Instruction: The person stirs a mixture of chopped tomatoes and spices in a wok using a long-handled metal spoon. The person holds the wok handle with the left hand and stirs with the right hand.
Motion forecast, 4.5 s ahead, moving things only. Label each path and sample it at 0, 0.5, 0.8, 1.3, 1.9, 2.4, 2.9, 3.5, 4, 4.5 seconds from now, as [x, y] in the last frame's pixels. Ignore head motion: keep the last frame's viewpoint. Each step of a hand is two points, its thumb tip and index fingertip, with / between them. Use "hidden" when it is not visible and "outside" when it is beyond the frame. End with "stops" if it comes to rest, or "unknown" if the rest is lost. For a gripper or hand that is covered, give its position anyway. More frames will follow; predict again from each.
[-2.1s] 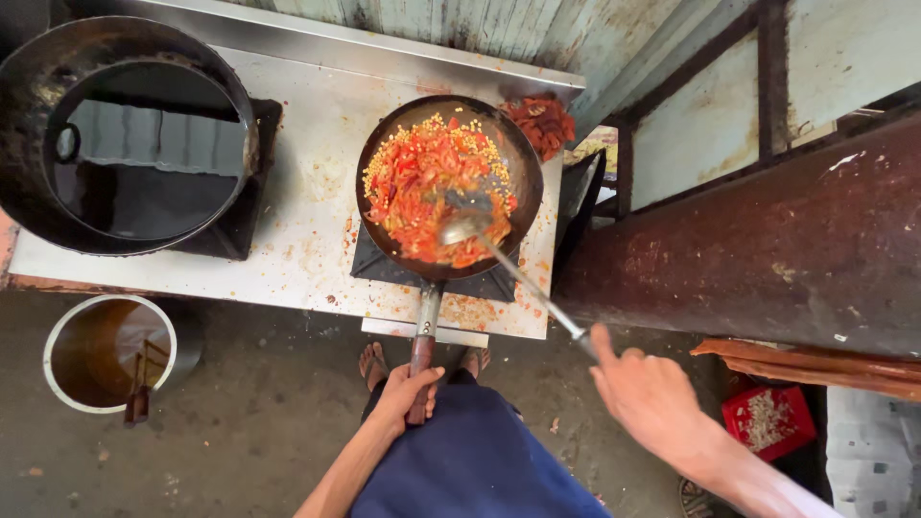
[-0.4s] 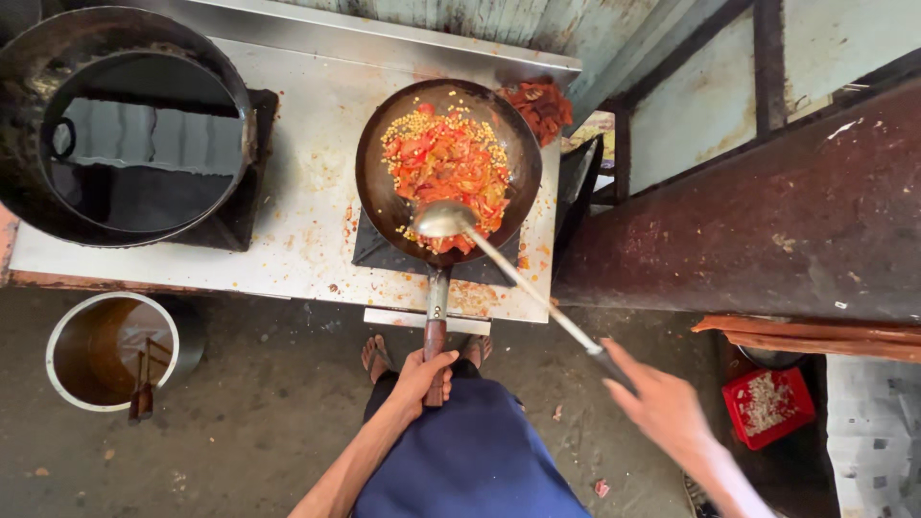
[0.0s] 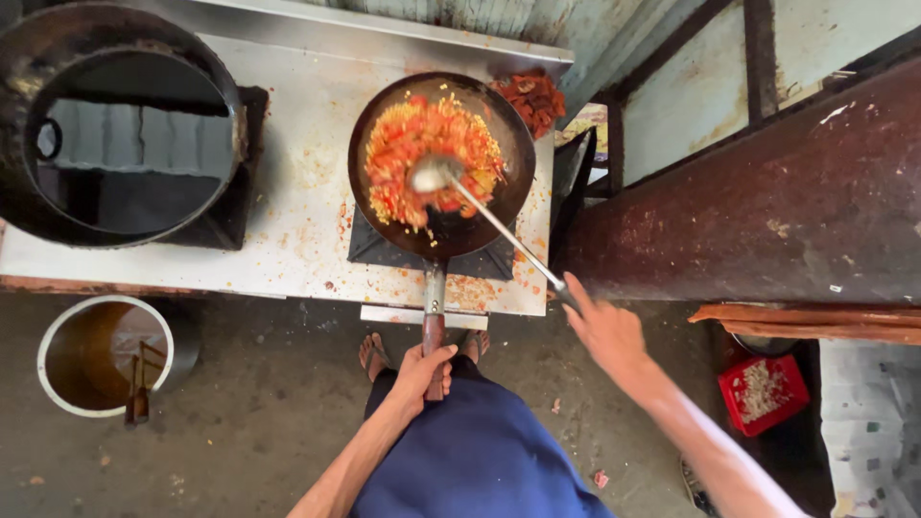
long-handled metal spoon: [498, 226] [513, 223] [493, 218] [519, 246] [492, 207] [474, 216] [495, 207] [467, 248] [462, 206] [464, 267]
right hand: [566, 313]/[568, 272] [560, 320]/[571, 282] [554, 310]/[560, 273] [568, 341]/[577, 305] [494, 323]/[510, 295] [495, 324]/[508, 295] [507, 313]/[525, 285] [516, 348]/[526, 313] [473, 310]/[478, 284] [536, 372]/[535, 337]

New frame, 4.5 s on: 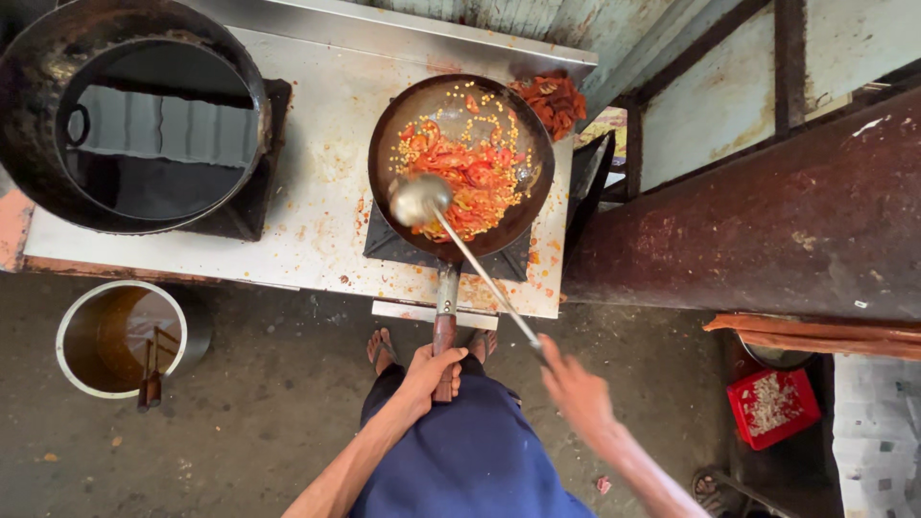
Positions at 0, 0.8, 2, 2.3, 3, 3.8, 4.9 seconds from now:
long-handled metal spoon: [478, 266] [573, 228] [573, 297] [522, 230] [500, 227] [510, 214] [511, 251]
right hand: [547, 375]/[547, 340] [640, 325]/[641, 285] [655, 401]/[655, 352] [570, 332]/[582, 303] [556, 318]/[568, 285] [568, 291]/[579, 265] [574, 323]/[584, 294]

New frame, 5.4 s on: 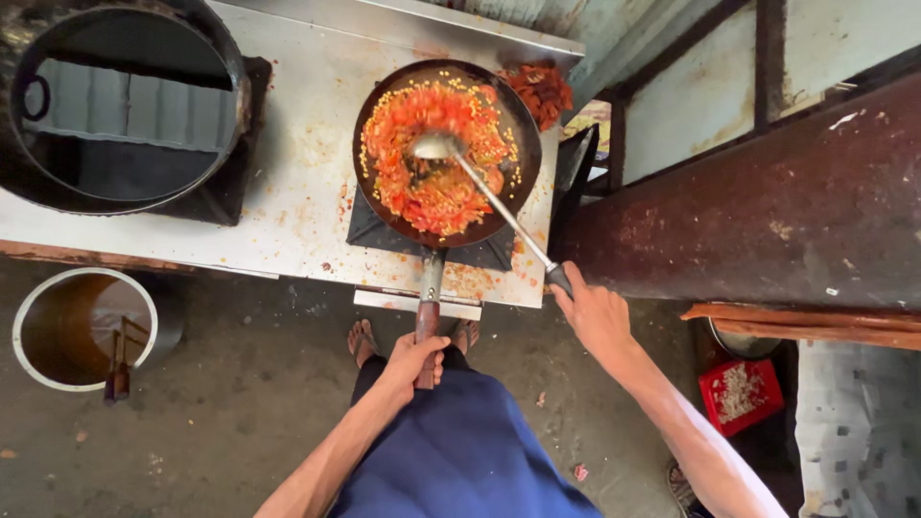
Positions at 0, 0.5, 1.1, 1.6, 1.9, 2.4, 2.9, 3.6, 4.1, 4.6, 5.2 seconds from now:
long-handled metal spoon: [498, 206] [510, 209] [512, 259] [499, 234] [516, 223] [499, 254] [478, 185] [489, 220] [466, 262] [482, 218] [507, 272]
right hand: [555, 293]/[569, 266] [560, 291]/[576, 263] [570, 345]/[580, 307] [555, 312]/[569, 284] [544, 342]/[544, 330] [517, 366]/[528, 363] [469, 298]/[475, 301] [517, 330]/[525, 328] [531, 365]/[545, 347] [546, 310]/[558, 295] [584, 356]/[596, 337]

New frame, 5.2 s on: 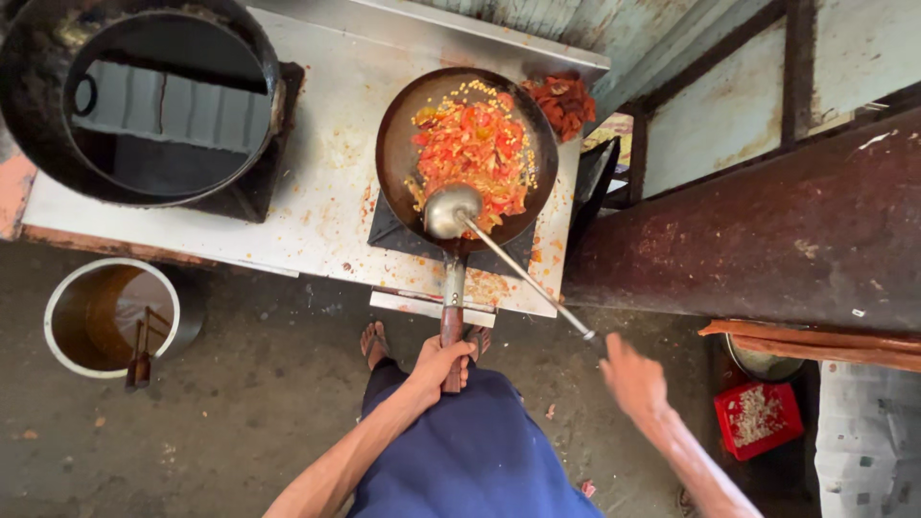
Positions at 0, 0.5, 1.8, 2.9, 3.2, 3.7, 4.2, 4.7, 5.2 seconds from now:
long-handled metal spoon: [527, 278] [551, 166] [540, 267] [475, 207] [528, 268] [558, 266] [520, 241] [510, 207] [532, 207]
right hand: [601, 365]/[615, 346] [651, 229]/[650, 224] [553, 377]/[568, 389] [484, 313]/[492, 320] [587, 376]/[603, 367] [629, 370]/[628, 323] [579, 336]/[580, 296] [563, 297]/[569, 259] [580, 304]/[585, 262]

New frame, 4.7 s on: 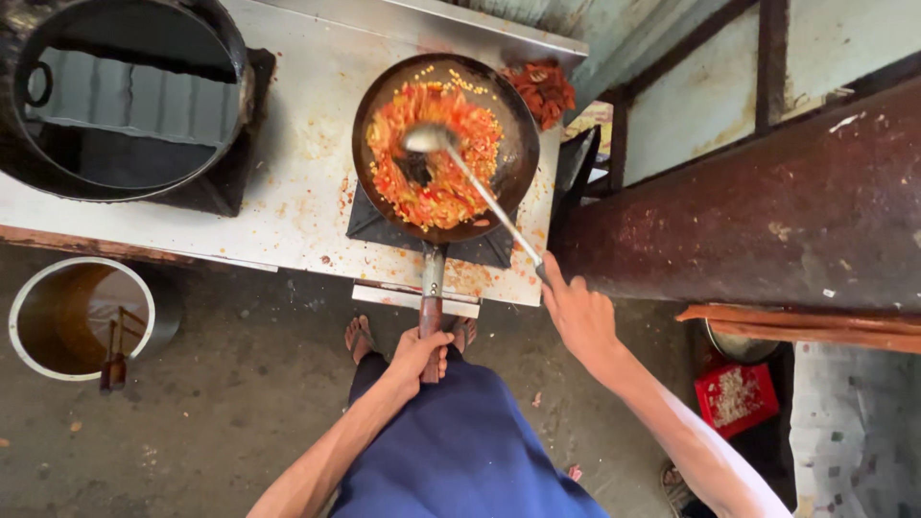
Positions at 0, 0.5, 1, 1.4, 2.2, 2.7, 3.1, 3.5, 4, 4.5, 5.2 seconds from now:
long-handled metal spoon: [488, 200] [510, 200] [531, 225] [528, 220] [507, 212] [507, 199] [490, 185] [450, 224] [507, 211] [510, 269] [530, 160]
right hand: [542, 289]/[548, 252] [558, 296]/[563, 255] [593, 322]/[591, 277] [581, 312]/[581, 269] [550, 313]/[555, 270] [515, 316]/[527, 286] [486, 294]/[503, 267] [489, 333]/[497, 296] [537, 326]/[549, 289] [600, 367]/[590, 330] [628, 227]/[596, 195]

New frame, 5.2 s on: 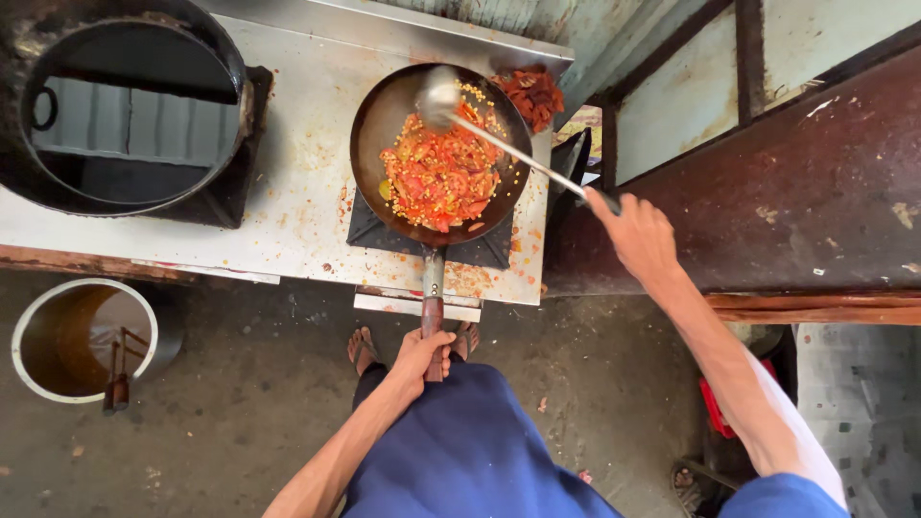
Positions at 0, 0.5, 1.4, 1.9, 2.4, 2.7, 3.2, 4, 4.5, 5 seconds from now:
long-handled metal spoon: [524, 158] [511, 259] [518, 270] [511, 269] [523, 267] [509, 232] [504, 238] [521, 239] [500, 219] [481, 184]
right hand: [622, 219]/[590, 189] [561, 370]/[571, 329] [583, 383]/[591, 337] [546, 378]/[554, 339] [592, 362]/[587, 317] [558, 328]/[558, 285] [568, 326]/[563, 282] [601, 323]/[592, 275] [562, 297]/[560, 259] [483, 290]/[499, 261]

